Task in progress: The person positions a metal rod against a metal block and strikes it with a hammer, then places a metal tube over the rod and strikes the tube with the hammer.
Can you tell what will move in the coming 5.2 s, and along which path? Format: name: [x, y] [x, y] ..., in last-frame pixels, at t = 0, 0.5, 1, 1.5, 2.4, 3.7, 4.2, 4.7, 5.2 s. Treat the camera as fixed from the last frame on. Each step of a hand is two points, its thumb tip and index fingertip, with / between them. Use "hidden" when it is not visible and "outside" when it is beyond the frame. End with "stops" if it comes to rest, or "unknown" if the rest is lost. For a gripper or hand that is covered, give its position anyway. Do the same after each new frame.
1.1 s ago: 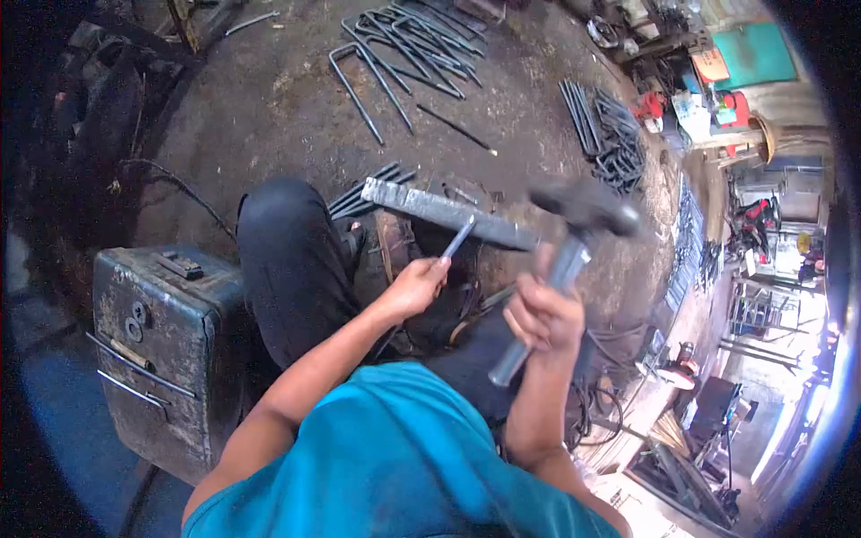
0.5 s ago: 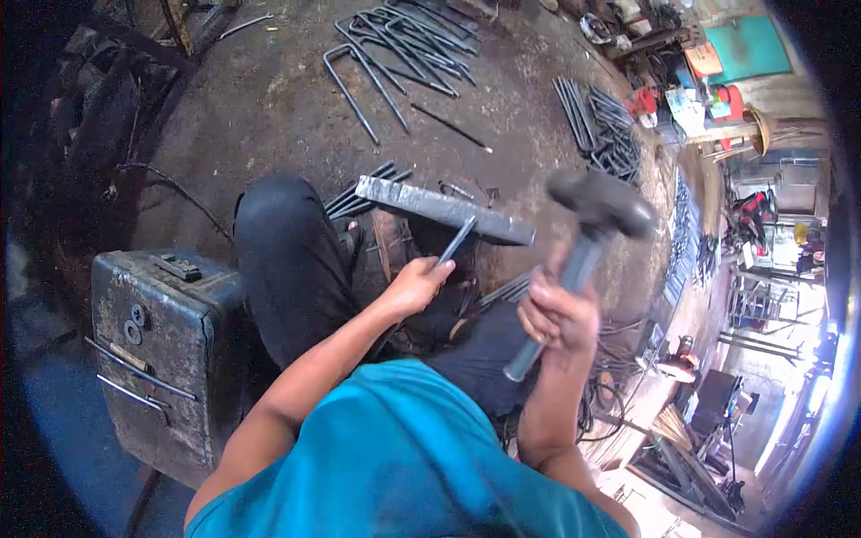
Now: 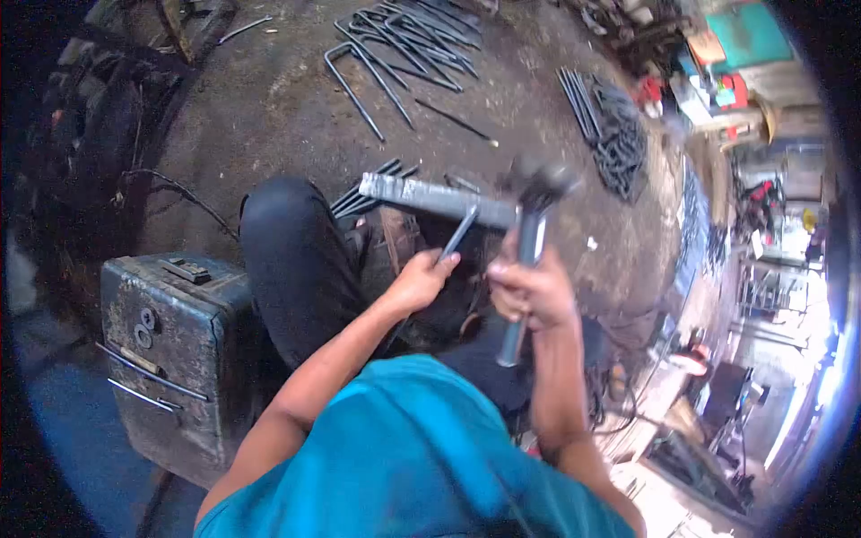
metal-handled hammer: [530, 235] [515, 247] [500, 246] [537, 255] [560, 244] [454, 308] [441, 270] [434, 266] [407, 225]
straight steel rod: [452, 246] [451, 244] [453, 246] [450, 247] [452, 248] [416, 206] [397, 204] [406, 201] [375, 189]
left hand: [457, 255]/[451, 272] [456, 255]/[450, 267] [456, 254]/[448, 271] [458, 256]/[449, 273] [456, 260]/[449, 279] [427, 182]/[435, 195] [405, 181]/[415, 192] [415, 182]/[424, 195] [380, 160]/[393, 168]
right hand: [495, 267]/[516, 256] [484, 276]/[501, 264] [476, 273]/[496, 265] [483, 291]/[506, 280] [512, 282]/[534, 266] [450, 319]/[459, 331] [450, 254]/[430, 269] [442, 252]/[436, 259] [432, 224]/[401, 230]

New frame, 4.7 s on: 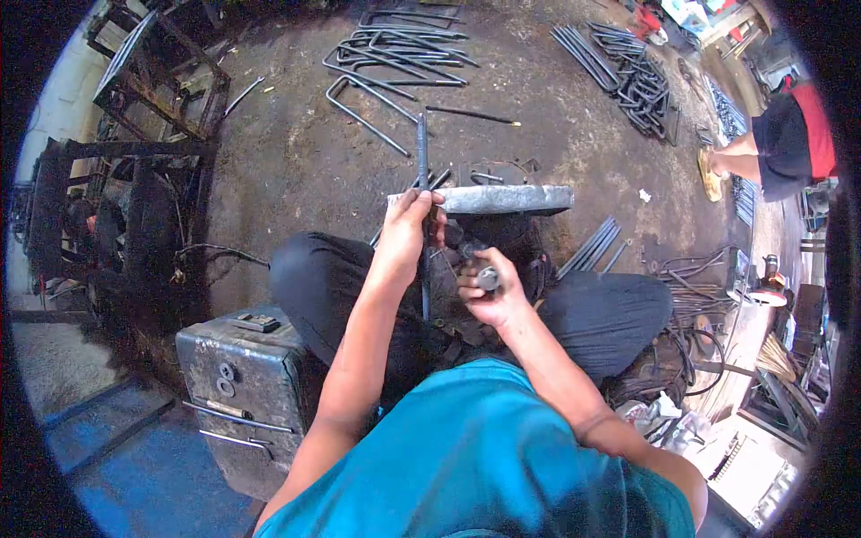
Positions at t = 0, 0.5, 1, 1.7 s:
metal-handled hammer: [478, 265] [439, 233] [432, 227] [432, 227]
straight steel rod: [425, 213] [393, 211] [372, 197] [376, 192]
left hand: [427, 193]/[441, 202] [389, 183]/[404, 186] [374, 184]/[383, 187] [385, 184]/[395, 189]
right hand: [480, 250]/[477, 258] [461, 226]/[434, 240] [491, 238]/[484, 238] [470, 227]/[466, 239]

